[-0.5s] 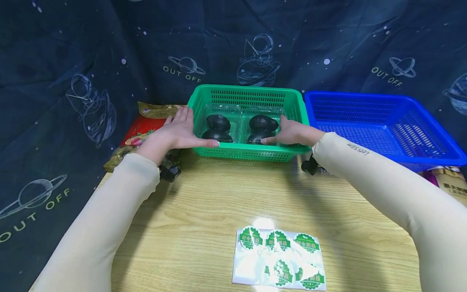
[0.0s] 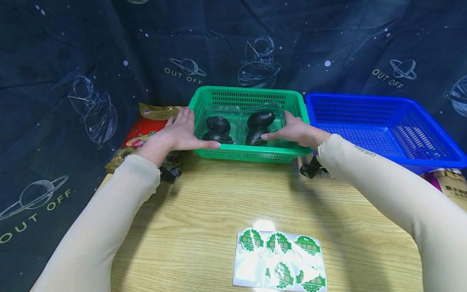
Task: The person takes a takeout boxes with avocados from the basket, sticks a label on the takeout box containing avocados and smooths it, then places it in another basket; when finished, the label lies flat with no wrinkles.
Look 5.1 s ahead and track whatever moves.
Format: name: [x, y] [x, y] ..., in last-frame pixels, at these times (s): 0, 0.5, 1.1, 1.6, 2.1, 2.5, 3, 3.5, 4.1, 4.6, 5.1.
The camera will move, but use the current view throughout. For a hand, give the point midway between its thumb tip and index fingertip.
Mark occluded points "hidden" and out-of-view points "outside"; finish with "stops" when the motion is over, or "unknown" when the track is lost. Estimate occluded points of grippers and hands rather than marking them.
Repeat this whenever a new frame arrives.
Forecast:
clear plastic box of avocados: [263, 126] [264, 125] [280, 102] [304, 192] [295, 198] stops
right hand: [266, 122] [261, 119] [290, 96] [328, 188] [310, 200] [307, 198] [307, 200] [307, 200] [306, 201] [303, 172] [301, 180]

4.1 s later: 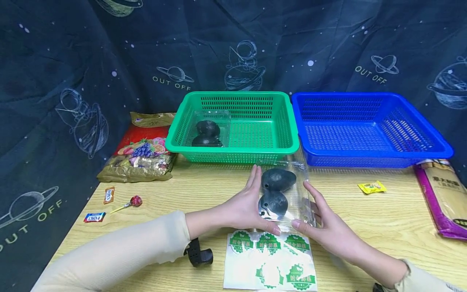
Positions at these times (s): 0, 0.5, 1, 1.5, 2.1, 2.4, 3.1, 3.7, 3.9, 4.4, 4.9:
round green and white label: [241, 242] [241, 242] [241, 242] [241, 242] [241, 242] [241, 242] [241, 242] [241, 242] [241, 242] [241, 242] [251, 245]
white sheet of green labels: [269, 261] [269, 261] [269, 261] [269, 261] [269, 261] [269, 261] [269, 261] [269, 261] [269, 261] [274, 265] [279, 267]
left hand: [263, 194] [263, 193] [260, 192] [263, 195] [255, 189] [252, 190] [247, 192] [226, 198] [222, 225] [236, 239] [242, 247]
right hand: [291, 199] [289, 171] [288, 178] [296, 189] [289, 192] [286, 191] unknown

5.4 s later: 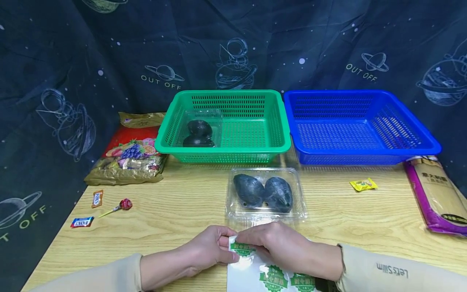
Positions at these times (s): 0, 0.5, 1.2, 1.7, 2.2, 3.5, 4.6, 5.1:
round green and white label: [242, 247] [256, 202] [263, 187] stops
left hand: [234, 248] [233, 248] [219, 221] [243, 188] [246, 190] unknown
right hand: [238, 241] [249, 200] [252, 181] [252, 183] [255, 185] [262, 206] [259, 211] [265, 204]

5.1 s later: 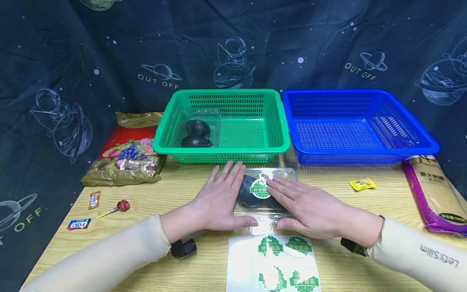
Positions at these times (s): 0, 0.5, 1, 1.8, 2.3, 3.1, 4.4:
right hand: [264, 205] [244, 207] [239, 206] [246, 217] [254, 213] [247, 204] [256, 206]

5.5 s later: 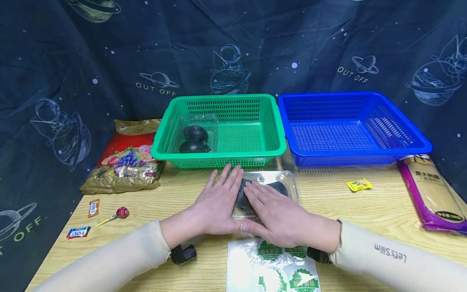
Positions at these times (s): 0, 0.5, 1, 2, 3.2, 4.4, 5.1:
round green and white label: hidden [258, 191] [257, 192] hidden [260, 191] [266, 195] [268, 194]
left hand: [242, 195] [243, 194] [243, 194] [242, 195] [243, 194] [242, 195] [255, 203]
right hand: [237, 205] [250, 202] [254, 206] [233, 205] [273, 203] [259, 199] [267, 201]

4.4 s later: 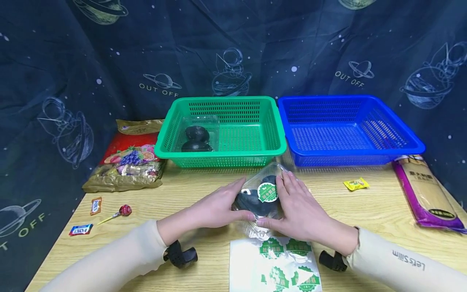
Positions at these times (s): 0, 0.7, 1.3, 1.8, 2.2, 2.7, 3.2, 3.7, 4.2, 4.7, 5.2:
clear plastic box of avocados: [266, 200] [271, 201] [278, 199] [278, 199] [278, 200] [277, 199] [295, 201] [325, 197] [344, 113] [321, 131] [316, 132]
round green and white label: [268, 192] [270, 192] [274, 192] [272, 192] [273, 194] [272, 192] [291, 194] [320, 186] [341, 105] [313, 128] [311, 130]
left hand: [244, 193] [257, 200] [260, 204] [258, 203] [258, 203] [259, 201] [285, 146] [291, 143] [288, 143] unknown
right hand: [261, 196] [269, 199] [278, 186] [280, 186] [281, 187] [283, 187] [301, 187] [335, 173] [352, 100] [318, 122] [320, 125]

